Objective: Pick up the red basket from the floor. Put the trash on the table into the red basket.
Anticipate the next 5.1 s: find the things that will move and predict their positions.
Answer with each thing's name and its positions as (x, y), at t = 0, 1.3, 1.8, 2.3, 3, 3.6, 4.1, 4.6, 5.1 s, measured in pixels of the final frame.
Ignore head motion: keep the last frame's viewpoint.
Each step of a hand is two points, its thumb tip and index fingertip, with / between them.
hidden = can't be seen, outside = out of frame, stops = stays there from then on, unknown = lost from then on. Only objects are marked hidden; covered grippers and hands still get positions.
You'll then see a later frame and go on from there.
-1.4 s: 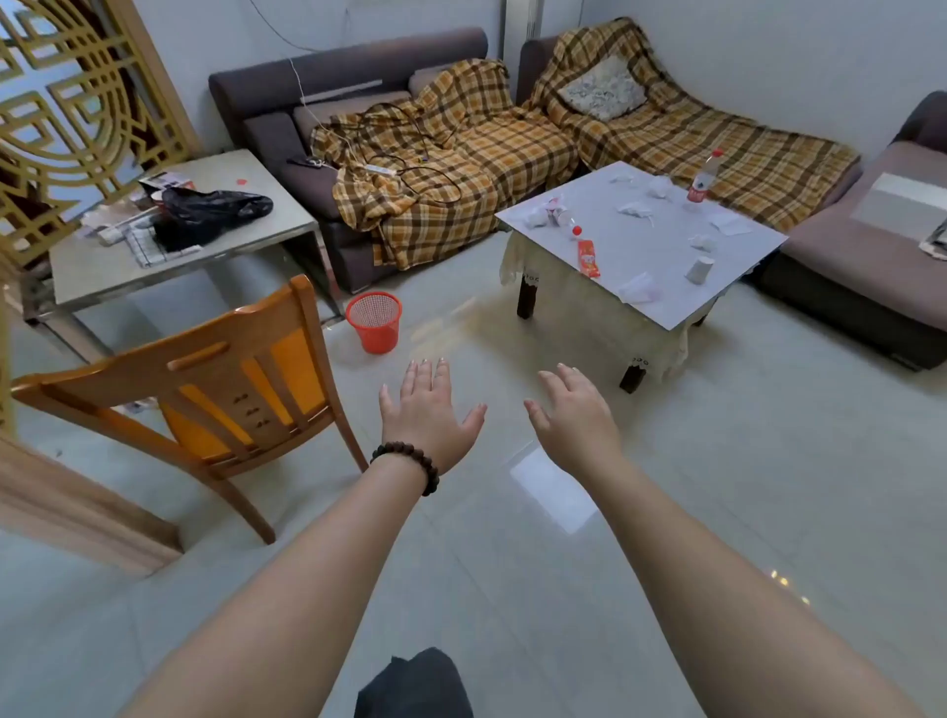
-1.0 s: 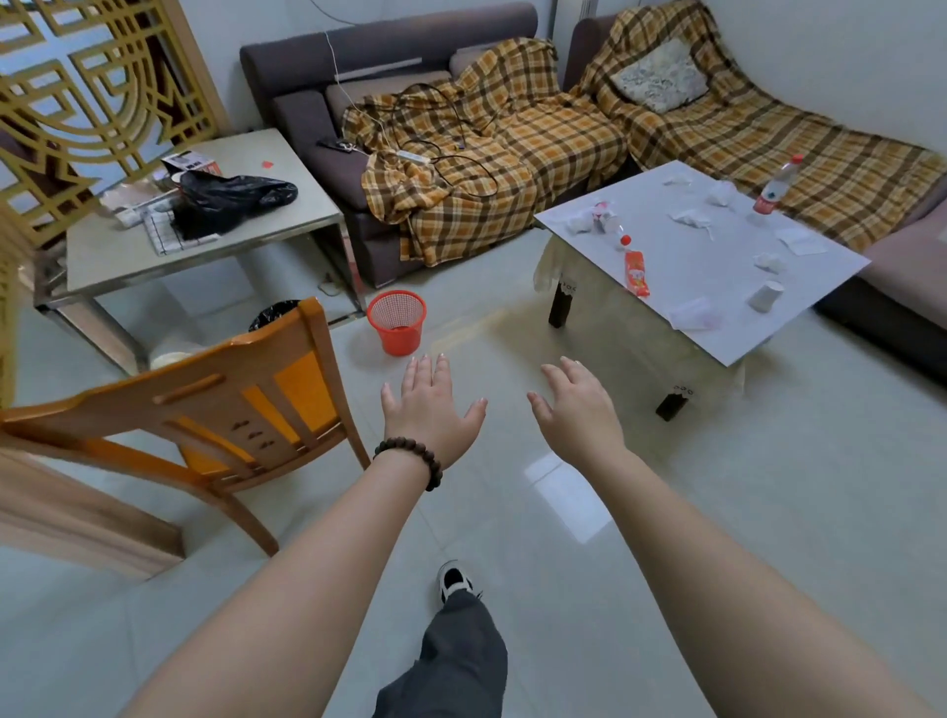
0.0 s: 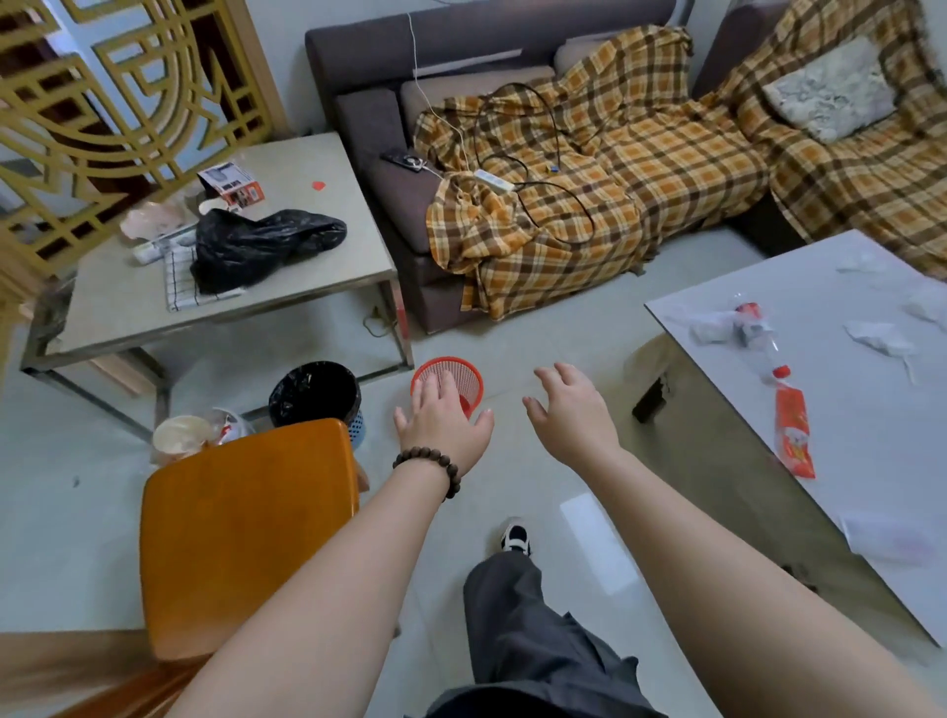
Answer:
red plastic basket: (447, 383) (447, 383) (447, 383) (448, 391) (466, 273) (546, 227) (639, 221) (729, 210) (724, 223)
left hand: (485, 403)/(443, 367) (410, 305)/(385, 295) (429, 361)/(404, 351) (434, 390)/(413, 388) (423, 259)/(420, 245) (504, 187)/(511, 171) (605, 172)/(611, 164) (703, 162)/(714, 149) (715, 171)/(726, 165)
right hand: (528, 395)/(541, 368) (463, 300)/(470, 295) (470, 355)/(474, 348) (471, 381)/(477, 368) (510, 266)/(511, 255) (592, 240)/(605, 225) (690, 238)/(703, 227) (776, 234)/(779, 219) (776, 310)/(796, 312)

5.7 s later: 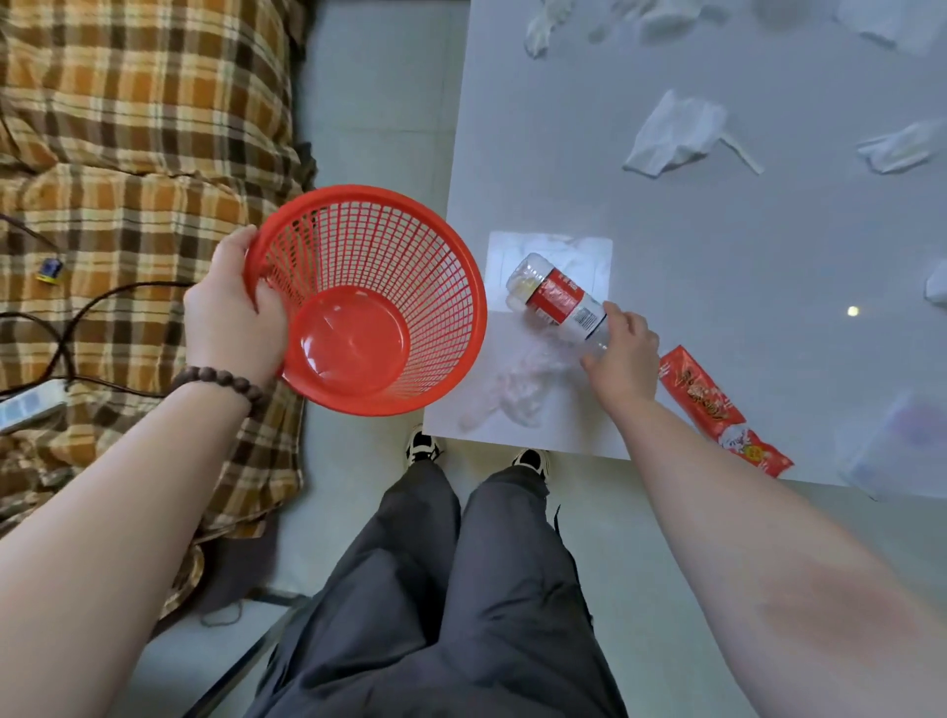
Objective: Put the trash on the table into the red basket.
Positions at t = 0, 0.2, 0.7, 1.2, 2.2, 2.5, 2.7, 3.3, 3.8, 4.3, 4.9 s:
red plastic basket: (367, 299) (356, 291) (410, 287) (366, 283) (321, 337) (306, 328) (336, 312) (469, 292) (562, 323) (566, 328) (637, 327)
clear plastic bottle with red cap: (562, 303) (570, 262) (444, 292) (509, 306) stops
thin crumpled clear plastic bag: (513, 391) (513, 391) (513, 391) (513, 391) (500, 390) (438, 319) (379, 285) (466, 352) stops
red snack wrapper: (722, 413) (722, 413) (722, 413) (722, 413) (722, 413) (722, 413) (722, 413) (722, 413) (722, 413) (686, 394) (758, 326)
left hand: (259, 280)/(251, 226) (237, 270)/(225, 209) (264, 242)/(252, 151) (227, 251)/(214, 181) (198, 313)/(189, 256) (168, 298)/(158, 232) (189, 266)/(184, 198) (353, 245)/(355, 178) (498, 307)/(480, 247) (519, 312)/(496, 251) (554, 302)/(541, 224)
right hand: (590, 349)/(608, 306) (580, 320)/(619, 265) (455, 319)/(444, 252) (480, 316)/(498, 245) (525, 373)/(509, 353) (435, 318)/(406, 281) (328, 297)/(303, 262) (626, 364)/(660, 313) (732, 456)/(757, 413) (724, 425)/(716, 398) (838, 338)/(811, 324)

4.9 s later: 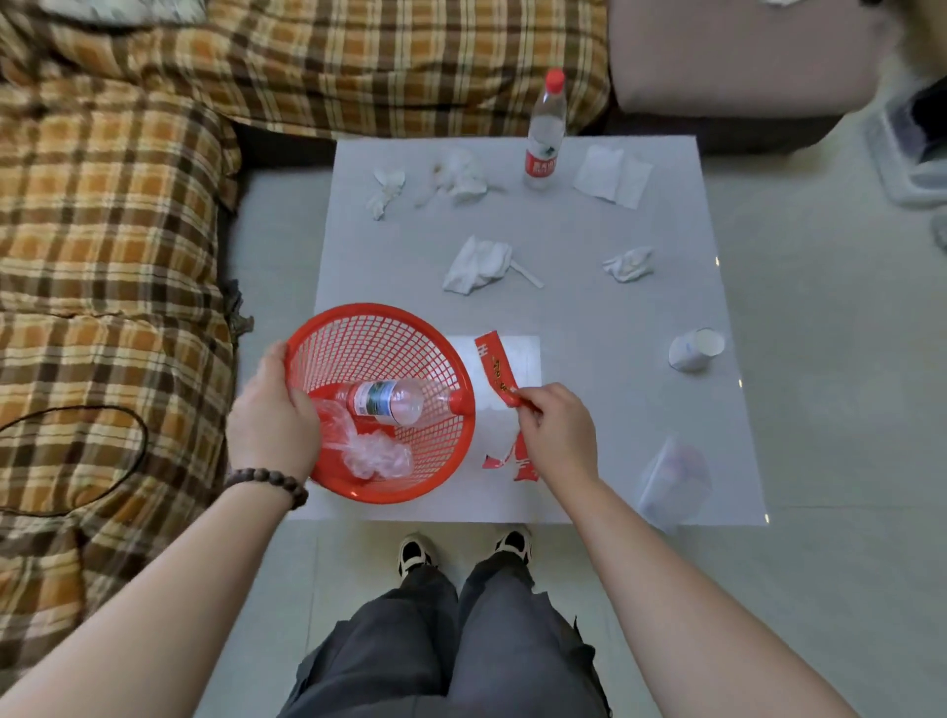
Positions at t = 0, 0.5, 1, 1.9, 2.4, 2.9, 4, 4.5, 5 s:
red plastic basket: (379, 403) (444, 416) (432, 396) (577, 486) (584, 496) (678, 466) (723, 460) outside outside
red snack wrapper: (511, 397) (390, 397) (519, 366) stops
translucent plastic pouch: (673, 483) (673, 483) (673, 483) (662, 490) (695, 395) (624, 481) (539, 404) stops
left hand: (290, 390)/(282, 342) (342, 375)/(337, 321) (353, 361)/(356, 314) (510, 480)/(493, 440) (509, 501)/(486, 458) (568, 447)/(554, 390) (613, 429)/(609, 373) (897, 444)/(875, 390) outside
right hand: (521, 399)/(511, 391) (388, 424)/(390, 402) (470, 411)/(483, 374) (656, 483)/(656, 469) (716, 409)/(712, 387) (625, 483)/(602, 438) (816, 517)/(840, 431) outside outside

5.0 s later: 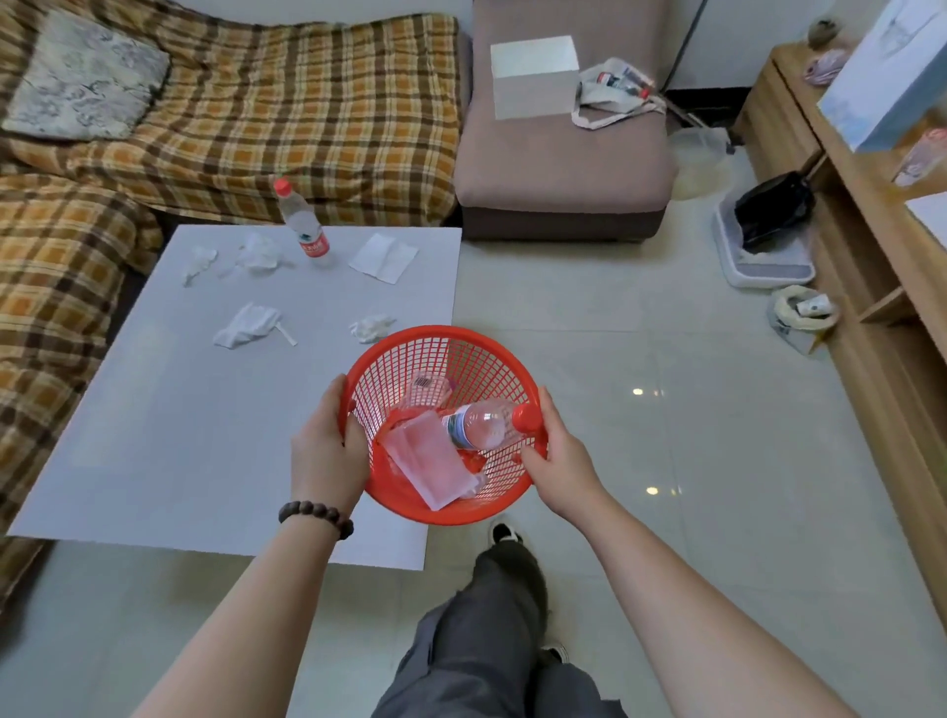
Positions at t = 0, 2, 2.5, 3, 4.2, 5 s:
red plastic basket: (442, 423) (448, 459) (381, 355) (380, 300) (364, 334) (333, 328)
white paper cup: hidden (389, 387) (308, 252) (361, 287) (370, 217) (370, 217)
small crumpled white tissue: (370, 327) (370, 327) hidden hidden (311, 294) (399, 275)
left hand: (348, 415)/(343, 374) (488, 475)/(465, 525) (412, 390)/(370, 419) (397, 348)/(349, 365) (379, 378)/(336, 400) (341, 384)/(293, 398)
right hand: (523, 441)/(534, 379) (400, 387)/(389, 413) (329, 288)/(298, 284) (389, 329)/(340, 346) (308, 289)/(303, 293) (350, 299)/(308, 310)

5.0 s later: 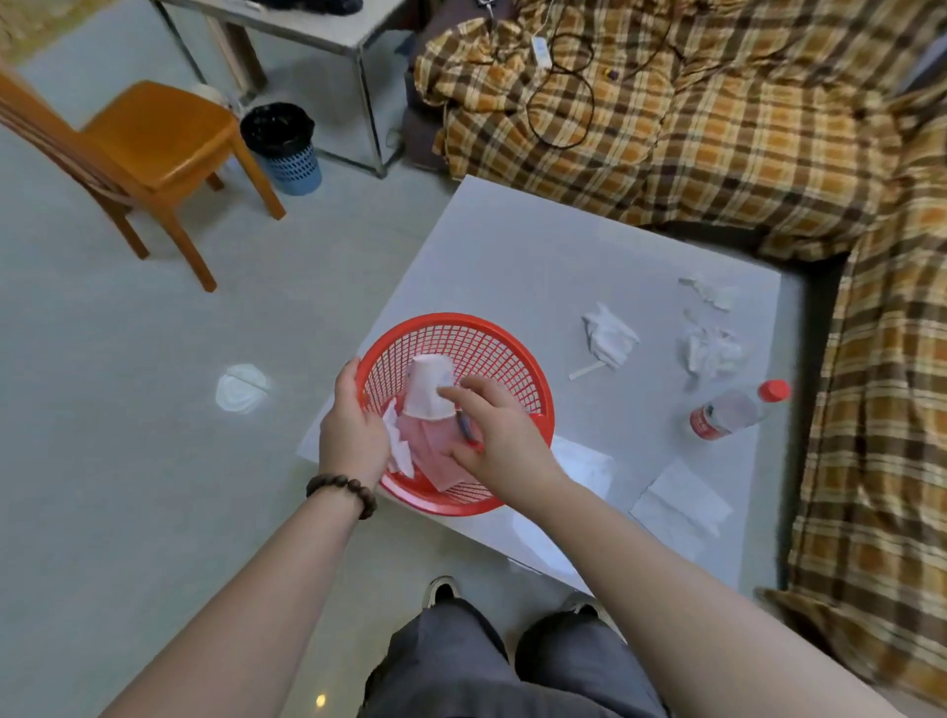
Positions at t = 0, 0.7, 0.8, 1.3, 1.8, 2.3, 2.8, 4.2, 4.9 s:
red plastic basket: (453, 413) (536, 476) (537, 494) (568, 540) (641, 539) (656, 551) (659, 519) (723, 458) (811, 492)
flat white paper napkin: (681, 508) (681, 508) (681, 508) (650, 490) (622, 490) (541, 523) (645, 526) stops
clear plastic bottle with red cap: (735, 410) (735, 410) (735, 410) (735, 410) (735, 410) (735, 410) (735, 410) (753, 393) (661, 469)
left hand: (362, 408)/(361, 360) (486, 499)/(460, 451) (489, 523)/(468, 467) (516, 579)/(495, 525) (564, 575)/(539, 510) (554, 582)/(535, 510) (580, 534)/(561, 489) (697, 524)/(655, 494) (736, 534)/(712, 479)
right hand: (446, 438)/(440, 387) (690, 524)/(691, 482) (676, 524)/(673, 480) (678, 491)/(671, 486) (734, 500)/(730, 494) (654, 603)/(637, 513) (789, 462)/(787, 410) (946, 355)/(943, 325) (765, 398)/(733, 373)

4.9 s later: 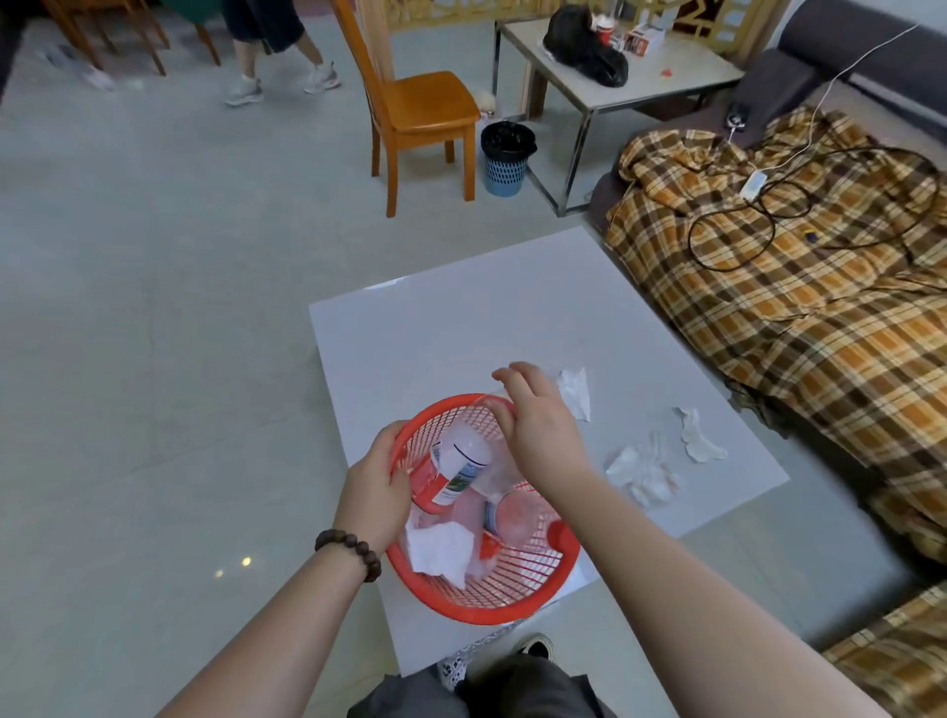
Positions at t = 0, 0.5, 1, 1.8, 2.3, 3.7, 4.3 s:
red plastic basket: (482, 508) (476, 467) (496, 432) (504, 445) (517, 409) (495, 468) (543, 486)
clear plastic bottle with red cap: (456, 460) (449, 423) stops
large crumpled white tissue: (573, 392) (573, 392) (573, 392) (561, 382) (516, 439) (502, 543) (502, 543)
left hand: (393, 466)/(414, 423) (392, 455)/(395, 421) (452, 457)/(431, 429) (474, 463)/(445, 447) (475, 440)/(446, 416) (456, 507)/(425, 485) (482, 522)/(460, 493)
right hand: (491, 398)/(497, 375) (506, 386)/(510, 343) (584, 404)/(581, 378) (562, 382)/(557, 379) (541, 424)/(513, 400) (537, 388)/(533, 390) (571, 487)/(567, 452)

